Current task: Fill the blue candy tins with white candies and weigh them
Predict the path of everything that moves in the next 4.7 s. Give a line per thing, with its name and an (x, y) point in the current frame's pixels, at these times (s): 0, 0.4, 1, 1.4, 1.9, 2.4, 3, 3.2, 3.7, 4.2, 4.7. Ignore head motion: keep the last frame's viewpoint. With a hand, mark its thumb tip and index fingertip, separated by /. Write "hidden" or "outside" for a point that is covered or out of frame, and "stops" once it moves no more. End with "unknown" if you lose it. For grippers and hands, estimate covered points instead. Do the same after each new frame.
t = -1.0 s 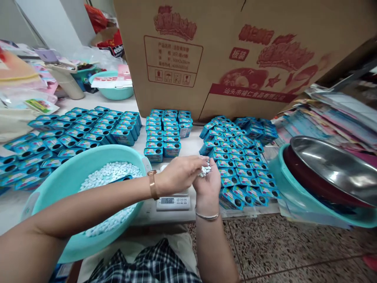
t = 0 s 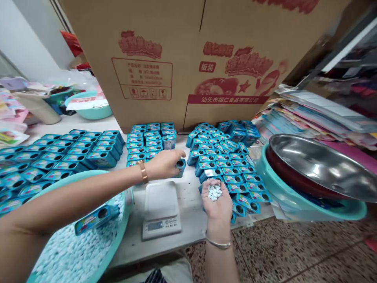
blue candy tin: (178, 166) (174, 149) (171, 148) stops
blue candy tin: (97, 219) (97, 219) (97, 219) (87, 222) (155, 198) (157, 196) (157, 196) (157, 196) (157, 196) (160, 194) (155, 197)
handful of white candies: (214, 193) (219, 194) (216, 194) (201, 196) (210, 205) (218, 207) (222, 210) (223, 212) (204, 198) (175, 184) (192, 185)
left hand: (178, 168)/(186, 157) (176, 149)/(182, 139) (117, 183)/(122, 168) (89, 228)/(92, 214) (152, 206)/(155, 195) (175, 149)/(173, 138) (175, 146)/(173, 133) (154, 137)/(150, 124) (129, 222)/(130, 184) (165, 206)/(166, 181) (155, 205)/(154, 177)
right hand: (220, 182)/(221, 184) (224, 184)/(226, 186) (218, 184)/(221, 186) (202, 185)/(205, 185) (211, 191)/(214, 192) (221, 192)/(224, 195) (226, 196)/(229, 198) (225, 198)/(228, 199) (207, 183)/(206, 189) (183, 166)/(178, 173) (196, 170)/(196, 178)

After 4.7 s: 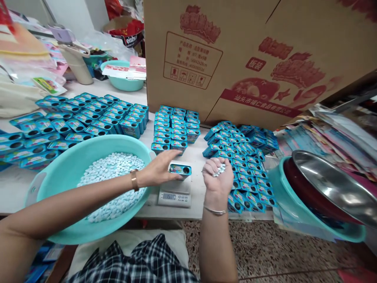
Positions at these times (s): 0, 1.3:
handful of white candies: (219, 169) (225, 179)
left hand: (182, 176)/(184, 153) (188, 168)/(185, 170)
right hand: (226, 157)/(224, 164) (231, 168)/(230, 174)

